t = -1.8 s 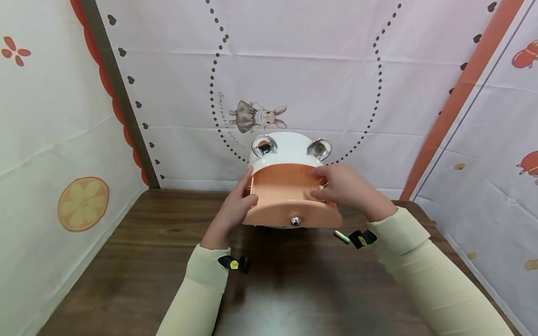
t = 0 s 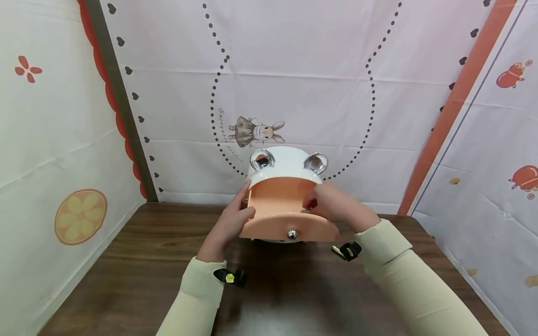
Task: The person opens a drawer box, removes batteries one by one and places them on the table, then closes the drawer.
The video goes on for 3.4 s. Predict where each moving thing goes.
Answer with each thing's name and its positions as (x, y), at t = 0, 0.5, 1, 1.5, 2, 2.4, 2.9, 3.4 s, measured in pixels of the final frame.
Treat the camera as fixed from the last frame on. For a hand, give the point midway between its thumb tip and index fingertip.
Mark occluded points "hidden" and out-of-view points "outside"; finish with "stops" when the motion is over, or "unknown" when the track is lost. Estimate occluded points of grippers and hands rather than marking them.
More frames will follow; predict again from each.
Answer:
light blue and white battery: (307, 208) (308, 211) (308, 209) (307, 207) (306, 208) (325, 194) (343, 230) (303, 274)
right hand: (302, 213) (304, 213) (299, 214) (302, 213) (297, 214) (322, 199) (341, 232) (298, 278)

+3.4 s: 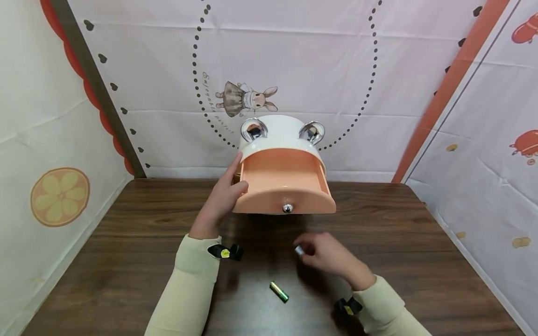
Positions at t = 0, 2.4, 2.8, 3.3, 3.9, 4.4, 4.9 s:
green and gold battery: (279, 292) hidden (285, 326) hidden hidden (320, 277) (334, 225)
light blue and white battery: (299, 250) hidden hidden hidden hidden (324, 273) (336, 221)
right hand: (295, 254) outside (277, 332) outside outside (318, 279) (331, 225)

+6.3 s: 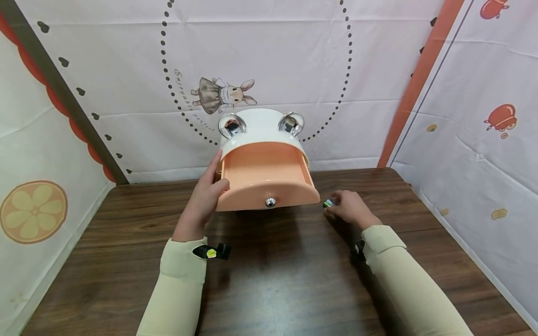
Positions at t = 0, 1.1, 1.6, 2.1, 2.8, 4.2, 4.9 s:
yellow battery: hidden hidden hidden hidden hidden (285, 177) (305, 161)
right hand: (326, 203) (308, 165) (289, 172) (285, 182) (290, 190) (280, 181) (301, 164)

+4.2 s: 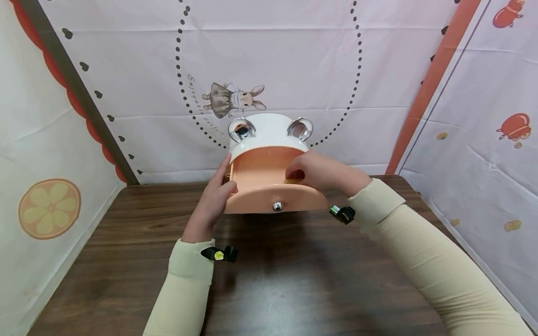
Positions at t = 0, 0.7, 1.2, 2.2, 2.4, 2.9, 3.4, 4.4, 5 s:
yellow battery: (293, 181) (314, 166) (333, 167) (348, 193) (349, 198) (351, 209) stops
right hand: (287, 184) (309, 168) (327, 168) (343, 193) (345, 198) (347, 208) (347, 210) (347, 211) (347, 205)

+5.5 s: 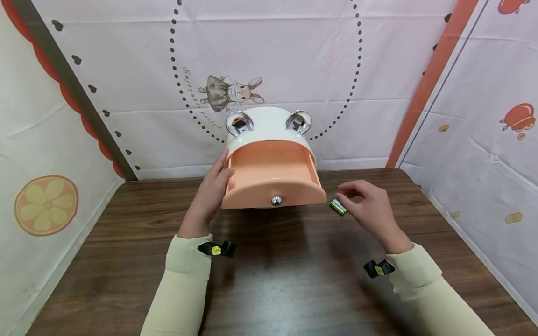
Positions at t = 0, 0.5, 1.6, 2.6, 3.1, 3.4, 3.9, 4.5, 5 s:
peach drawer with silver knob: (274, 182) (274, 182) (272, 178) (269, 156) stops
right hand: (336, 193) (309, 202) (268, 200) (264, 163) (266, 163) (271, 166) (266, 183) (264, 183) (266, 190)

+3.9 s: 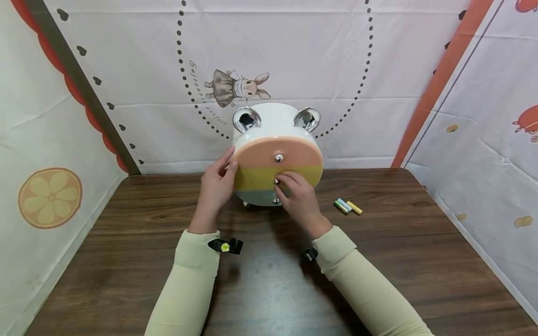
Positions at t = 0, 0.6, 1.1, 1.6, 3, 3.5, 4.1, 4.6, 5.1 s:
yellow drawer with silver knob: (274, 178) (275, 178) (277, 182) (279, 188) (281, 203) stops
left hand: (231, 153) (231, 153) (232, 156) (232, 160) stops
right hand: (272, 181) (270, 180) (272, 188) (273, 201) (277, 232) (277, 234) (292, 212) (296, 190) (292, 198)

